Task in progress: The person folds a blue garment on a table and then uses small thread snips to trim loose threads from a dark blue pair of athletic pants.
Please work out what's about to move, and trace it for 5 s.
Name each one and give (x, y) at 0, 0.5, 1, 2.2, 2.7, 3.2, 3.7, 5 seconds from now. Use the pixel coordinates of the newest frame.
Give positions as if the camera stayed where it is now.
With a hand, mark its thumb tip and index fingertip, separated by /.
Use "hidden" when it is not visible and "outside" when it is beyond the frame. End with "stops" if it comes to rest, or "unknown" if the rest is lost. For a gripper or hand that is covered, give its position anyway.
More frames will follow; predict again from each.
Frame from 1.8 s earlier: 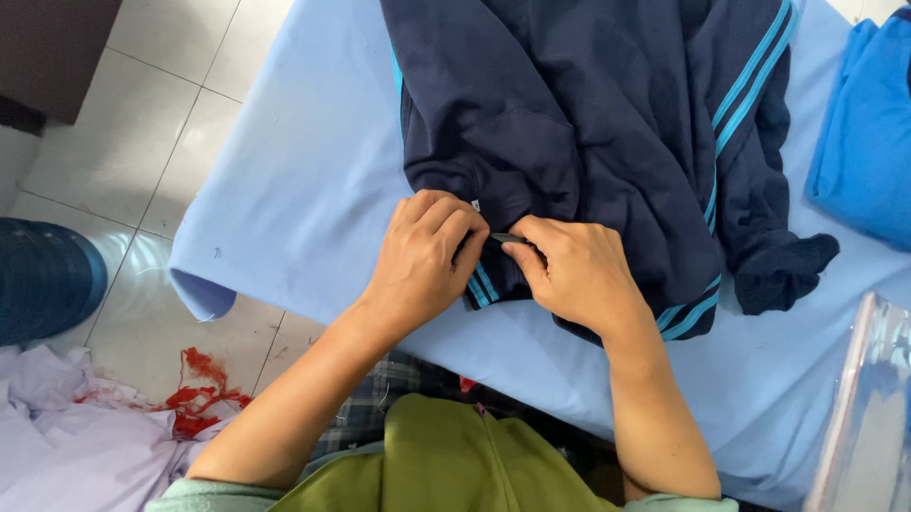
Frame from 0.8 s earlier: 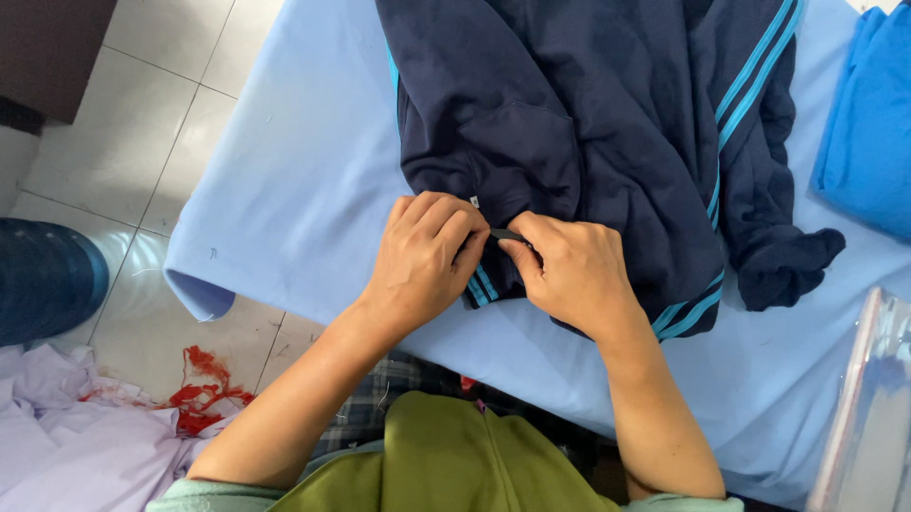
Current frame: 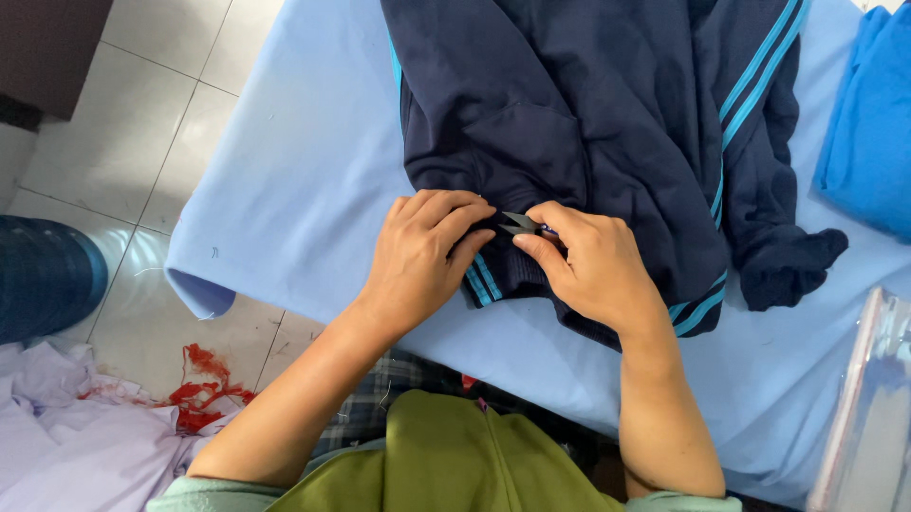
small dark thread snips: (535, 229) (525, 231) (519, 233) (518, 231) (521, 234) (537, 245) (552, 241) (629, 198)
left hand: (489, 232)/(487, 226) (490, 228)/(483, 228) (491, 227)/(485, 232) (490, 222)/(486, 229) (486, 221)/(481, 231) (177, 236)/(220, 252) (338, 140)/(350, 135) (552, 213)/(526, 162)
right hand: (523, 243)/(530, 236) (522, 245)/(530, 246) (515, 246)/(523, 242) (516, 242)/(524, 246) (516, 248)/(523, 248) (519, 264)/(524, 257) (520, 249)/(510, 219) (587, 179)/(584, 188)

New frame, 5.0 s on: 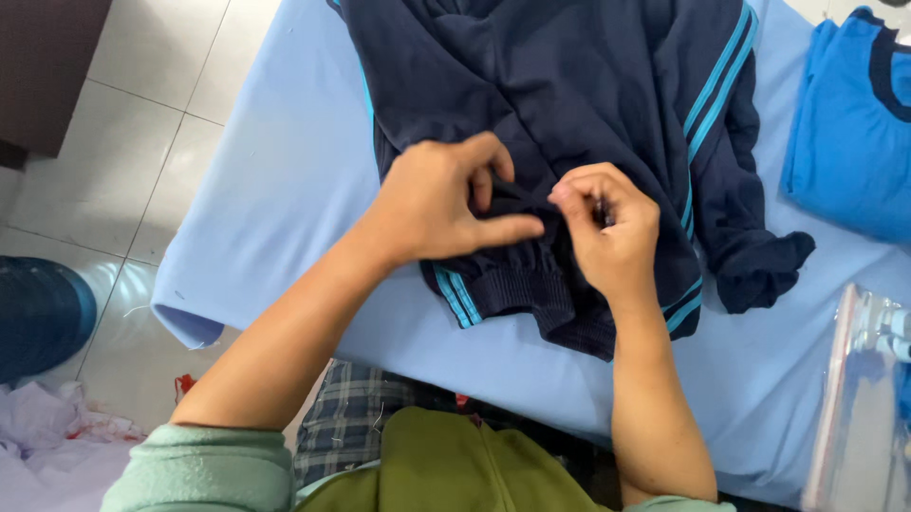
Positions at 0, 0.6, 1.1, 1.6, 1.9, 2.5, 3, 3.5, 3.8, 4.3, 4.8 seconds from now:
navy athletic pants with light blue stripes: (562, 146) (563, 142) (564, 142) (566, 143) (569, 141) (565, 141) (566, 138) (605, 122) (624, 115) (626, 107) (632, 96)
small dark thread snips: (599, 210) (600, 197) (621, 195) (614, 220) (630, 213) (624, 209) (648, 192) (658, 220) (664, 240) (592, 270) (737, 216)
left hand: (526, 229)/(499, 182) (516, 221)/(521, 207) (520, 201)/(519, 222) (512, 182)/(510, 215) (518, 186)/(502, 224) (518, 170)/(517, 207) (476, 131)/(500, 139) (573, 298)/(549, 215) (492, 173)/(514, 170) (478, 164)/(500, 161) (465, 118)/(470, 152)
right hand: (558, 194)/(556, 203) (561, 202)/(559, 209) (592, 191)/(580, 220) (556, 245)/(564, 215) (563, 243)/(574, 202) (567, 226)/(576, 212) (599, 186)/(599, 188) (615, 182)/(602, 178) (594, 233)/(618, 201) (573, 277)/(577, 258) (679, 219)/(681, 216)

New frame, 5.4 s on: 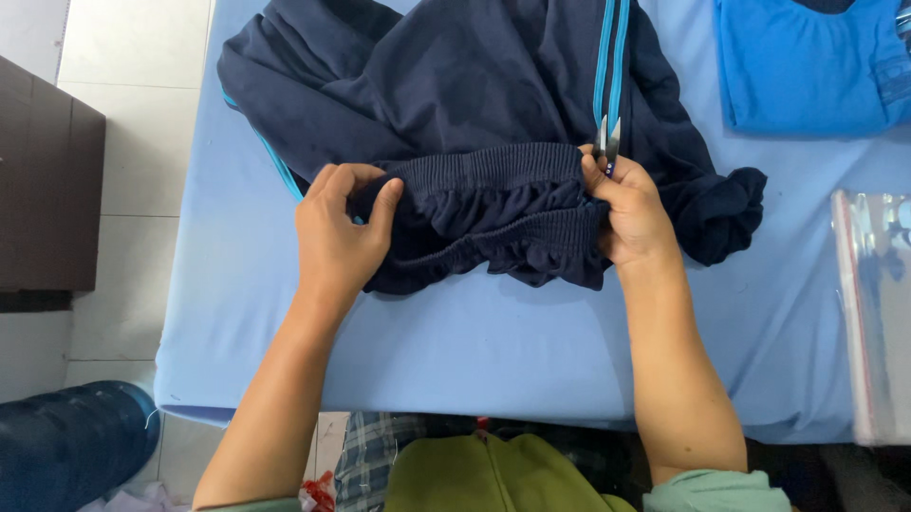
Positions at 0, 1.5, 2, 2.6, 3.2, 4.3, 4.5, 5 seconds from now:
navy athletic pants with light blue stripes: (477, 121) (474, 130) (467, 127) (468, 125) (463, 129) (453, 134) stops
small dark thread snips: (608, 154) (590, 169) (542, 203) (543, 204) (534, 210) (485, 211) (485, 209) (478, 215)
left hand: (398, 189)/(384, 189) (477, 214)/(434, 189) (469, 235)/(419, 186) (457, 198)/(452, 185) (440, 191)/(435, 195) (453, 196)/(440, 207) stops
right hand: (582, 159)/(576, 162) (556, 184)/(559, 187) (500, 227)/(508, 202) (500, 230)/(508, 205) (495, 231)/(503, 207) (475, 223)/(486, 235) (471, 223)/(481, 235) (464, 225)/(477, 242)

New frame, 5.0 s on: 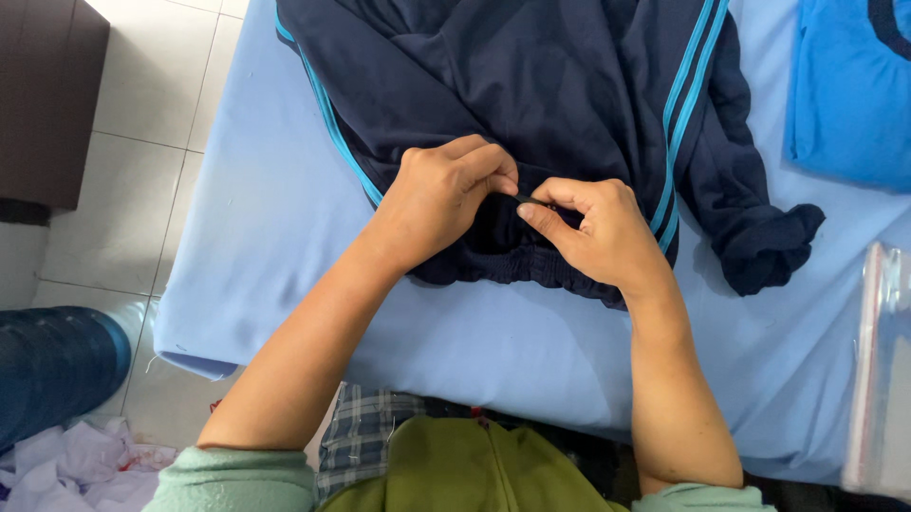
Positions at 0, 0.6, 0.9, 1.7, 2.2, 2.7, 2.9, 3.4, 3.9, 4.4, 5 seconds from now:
small dark thread snips: (541, 206) (545, 207) (543, 204) (563, 190) (564, 189) (556, 200) (542, 198) (530, 201) (612, 173) (610, 181) (602, 176)
left hand: (521, 180)/(503, 191) (520, 181)/(505, 193) (521, 183)/(506, 197) (511, 196)/(510, 178) (484, 185)/(485, 189) (493, 170)/(485, 191) (498, 171)/(490, 193) (500, 173)/(489, 198) (231, 44)/(275, 94) (90, 123)/(4, 110) (518, 190)/(512, 188)
right hand: (524, 215)/(534, 234) (523, 210)/(539, 228) (521, 204)/(541, 220) (556, 205)/(553, 223) (553, 204)/(555, 224) (535, 207)/(543, 218) (517, 207)/(538, 213) (512, 201)/(531, 218) (611, 166)/(597, 194) (601, 168)/(591, 196) (599, 167)/(585, 192)

